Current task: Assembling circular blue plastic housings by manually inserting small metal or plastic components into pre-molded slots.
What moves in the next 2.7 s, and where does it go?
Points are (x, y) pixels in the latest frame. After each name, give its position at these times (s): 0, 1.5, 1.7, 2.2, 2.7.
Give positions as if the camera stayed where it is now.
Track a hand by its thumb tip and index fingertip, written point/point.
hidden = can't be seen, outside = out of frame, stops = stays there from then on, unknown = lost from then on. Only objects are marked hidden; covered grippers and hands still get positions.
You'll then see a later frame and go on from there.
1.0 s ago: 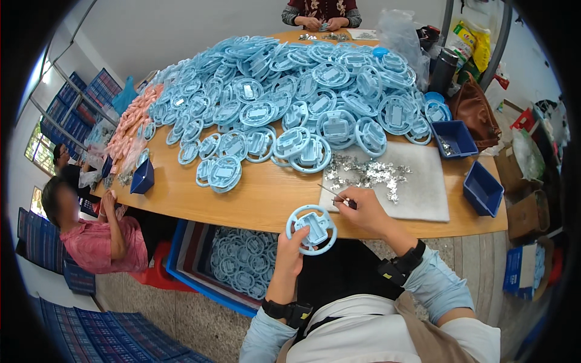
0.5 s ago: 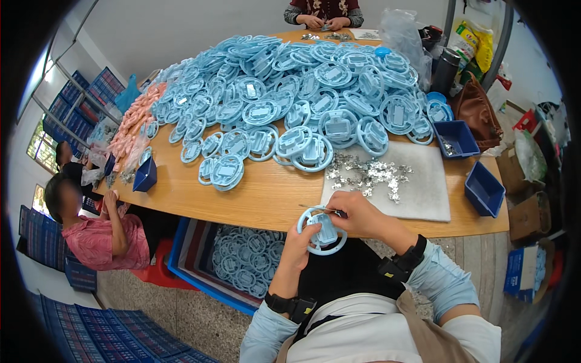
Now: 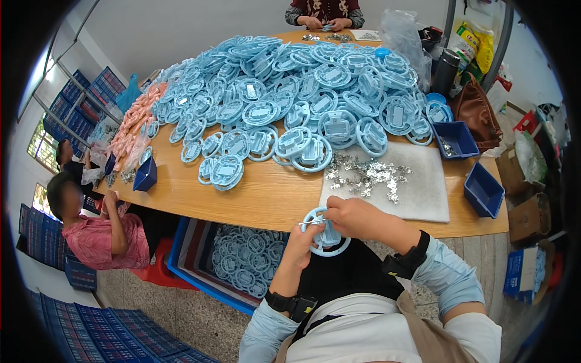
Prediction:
small dark-handled screwdriver: (320, 221) (328, 225) (327, 231) (341, 225) hidden
right hand: (334, 222)/(331, 218) (336, 231)/(328, 223) (337, 234)/(328, 226) (338, 231)/(333, 224) (345, 225)/(338, 208)

